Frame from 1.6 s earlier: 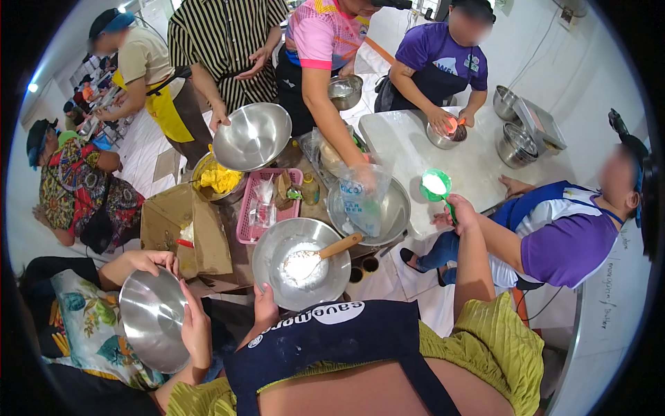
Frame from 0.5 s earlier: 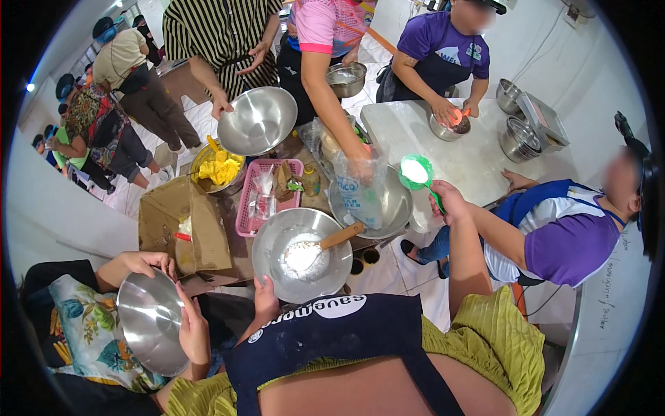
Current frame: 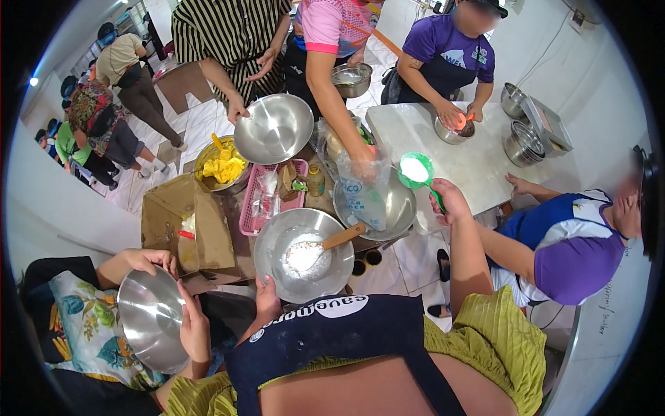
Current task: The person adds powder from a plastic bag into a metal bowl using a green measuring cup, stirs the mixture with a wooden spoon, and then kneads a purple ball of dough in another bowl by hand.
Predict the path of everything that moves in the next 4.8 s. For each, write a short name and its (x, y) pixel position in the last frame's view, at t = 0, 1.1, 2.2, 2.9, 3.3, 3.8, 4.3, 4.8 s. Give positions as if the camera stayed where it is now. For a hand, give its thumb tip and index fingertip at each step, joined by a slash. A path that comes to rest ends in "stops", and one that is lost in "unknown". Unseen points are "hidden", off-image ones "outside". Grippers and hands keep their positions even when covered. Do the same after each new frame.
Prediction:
large green measuring cup: (417, 173) (406, 154) hidden hidden hidden hidden hidden hidden
steel mixing bowl with flour mixture: (303, 256) (300, 256) (295, 258) (309, 277) (321, 265) (309, 248) (306, 229) (306, 229)
wooden spoon: (334, 240) (327, 240) (319, 238) (333, 261) (347, 256) (337, 248) (345, 242) (355, 235)
clear plastic powder bag with blue print: (363, 196) (363, 196) (379, 194) (382, 198) (384, 200) (382, 200) (393, 186) (379, 203)
left hand: (174, 306)/(178, 281) (169, 307)/(171, 281) (214, 298)/(216, 280) (279, 294)/(275, 288) (286, 276)/(287, 273) (282, 263)/(278, 261) (386, 181)/(376, 173) (396, 200)/(397, 199)
right hand: (432, 184)/(429, 183) (424, 163)/(422, 162) (386, 198)/(386, 196) (394, 200)/(394, 198) (395, 204)/(396, 203) (391, 205)/(393, 205) (378, 199)/(379, 200) (378, 213)/(379, 213)

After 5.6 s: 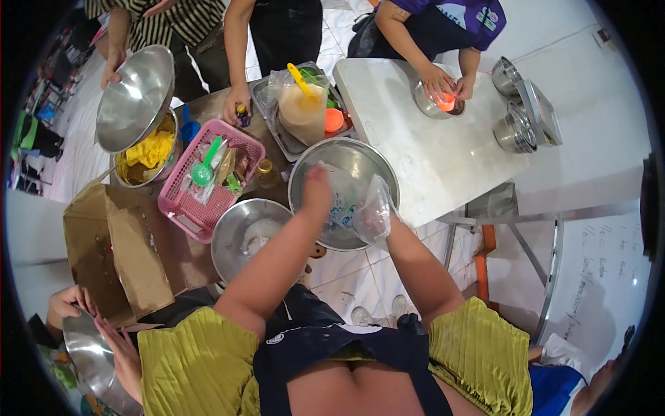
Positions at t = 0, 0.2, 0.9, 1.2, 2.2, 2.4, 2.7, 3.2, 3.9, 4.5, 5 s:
large green measuring cup: hidden hidden hidden hidden (337, 193) (340, 193) (336, 193) (337, 194) (333, 197) (343, 194) (353, 192)
clear plastic powder bag with blue print: (353, 204) (348, 203) (361, 218) (361, 212) (351, 204) (353, 200) (349, 201) (350, 203) (347, 204) (348, 194) (351, 193)
left hand: (321, 168)/(327, 170) (306, 160)/(317, 168) (331, 166)/(329, 176) (324, 161)/(324, 169) (304, 171)/(314, 174) (304, 172)/(320, 178) (302, 175)/(317, 181) (303, 176)/(315, 177) (300, 176)/(314, 175) (376, 209)/(354, 167) (332, 191)/(327, 162)
right hand: (352, 204)/(350, 201) (349, 202)/(348, 199) (357, 215)/(356, 205) (353, 216)/(352, 207) (357, 201)/(353, 200) (357, 201)/(353, 201) (356, 200)/(351, 199) (354, 200)/(351, 196) (355, 197)/(347, 196) (362, 205)/(357, 195) (369, 208)/(374, 199)

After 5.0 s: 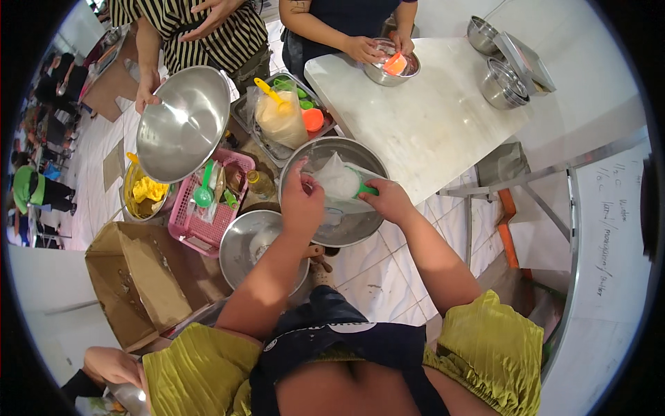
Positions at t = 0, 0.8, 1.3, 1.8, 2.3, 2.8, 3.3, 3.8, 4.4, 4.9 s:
large green measuring cup: (344, 183) (363, 181) (356, 184) (348, 183) (344, 184) (341, 188) (343, 189) (342, 187) (338, 190) (360, 188)
clear plastic powder bag with blue print: (337, 183) (332, 187) (343, 187) (342, 189) (341, 190) (341, 189) (339, 192) (341, 191) (342, 195) (332, 198)
left hand: (318, 185)/(307, 159) (315, 171)/(300, 153) (310, 169)/(312, 166) (307, 170)/(309, 169) (306, 171)/(306, 169) (306, 172)/(306, 170) (307, 173)/(307, 170) (307, 172)/(307, 169) (310, 175)/(311, 169) (302, 177)/(302, 175)
right hand: (361, 195)/(366, 186) (387, 196)/(389, 186) (375, 200)/(378, 190) (363, 200)/(366, 192) (362, 201)/(364, 193) (361, 200)/(364, 192) (361, 202)/(366, 193) (358, 204)/(362, 193) (354, 207)/(358, 197) (382, 202)/(386, 191)

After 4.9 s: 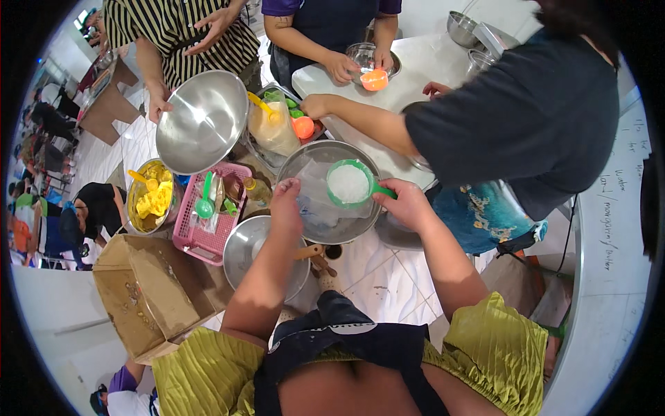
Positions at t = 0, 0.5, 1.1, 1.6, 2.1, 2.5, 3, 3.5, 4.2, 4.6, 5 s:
large green measuring cup: (352, 184) (340, 174) (244, 89) (221, 101) (299, 134) (287, 235) (209, 231) (219, 232) hidden hidden hidden
steel mixing bowl with flour mixture: (259, 256) (259, 256) (259, 256) (259, 256) (259, 256) (271, 255) (276, 256) (280, 255) (237, 283) (181, 331) (149, 386)
wooden spoon: (306, 253) (306, 253) (306, 253) (306, 253) (306, 253) (306, 253) (295, 252) (298, 251) (268, 272) (200, 319) (131, 369)
left hand: (297, 180)/(297, 178) (295, 183)/(295, 177) (250, 184)/(260, 175) (244, 195)/(254, 188) (243, 250)/(246, 241) (251, 289)/(244, 285) (266, 292)/(259, 287) (275, 293)/(276, 287) (244, 339)/(243, 320) (198, 388)/(196, 364) outside/(159, 403)
right hand: (374, 196)/(378, 186) (363, 191)/(366, 179) (277, 112)/(268, 102) (270, 118)/(250, 104) (341, 165)/(325, 152) (317, 254)/(304, 246) (230, 229)/(227, 228) (236, 225)/(232, 218) (290, 285)/(279, 269) (215, 332)/(201, 326) (149, 393)/(133, 389)

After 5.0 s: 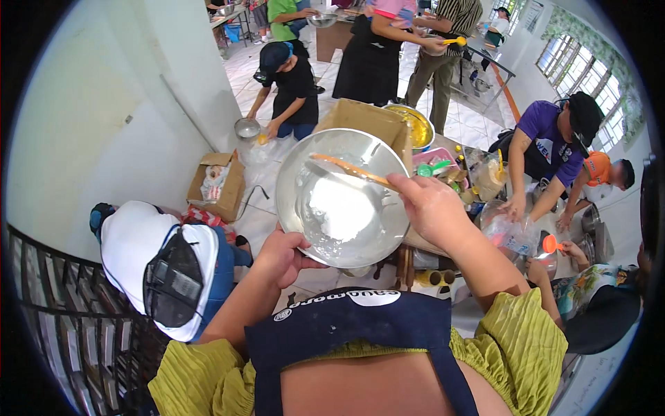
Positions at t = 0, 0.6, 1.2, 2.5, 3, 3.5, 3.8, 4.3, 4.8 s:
steel mixing bowl with flour mixture: (344, 199) (231, 189) (243, 149) (313, 85) (317, 82) (295, 74) (280, 70) (286, 65) (289, 44)
wooden spoon: (354, 172) (215, 208) (223, 130) (325, 80) (309, 80) (286, 69) (261, 61) (277, 48) (290, 27)
left hand: (306, 239)/(314, 217) (211, 235)/(211, 211) (222, 183)/(219, 165) (288, 95)/(297, 89) (290, 86)/(302, 86) (270, 78)/(278, 75) (257, 74)/(266, 72) (266, 66)/(270, 66) (276, 46)/(276, 47)
right hand: (410, 199)/(398, 181) (292, 217)/(270, 204) (281, 147)/(266, 139) (352, 97)/(350, 95) (337, 93)/(330, 87) (297, 89)/(300, 87) (281, 80)/(281, 75) (298, 66)/(294, 64) (304, 40)/(304, 42)

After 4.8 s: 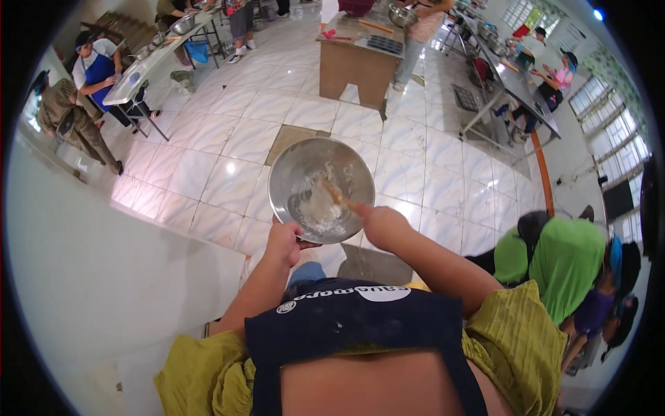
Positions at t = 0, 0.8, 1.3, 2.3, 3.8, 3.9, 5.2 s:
steel mixing bowl with flour mixture: (321, 190) (273, 82) (265, 45) (272, 8) outside outside outside
wooden spoon: (339, 196) (274, 84) (271, 38) (281, 11) outside outside outside
left hand: (300, 227)/(292, 203) (252, 98)/(247, 92) (254, 56)/(247, 54) (260, 12)/(260, 13) (295, 1)/outside outside/(299, 0) outside
right hand: (368, 217)/(363, 206) (299, 82)/(287, 83) (292, 34)/(286, 36) (291, 11)/(288, 12) outside outside outside

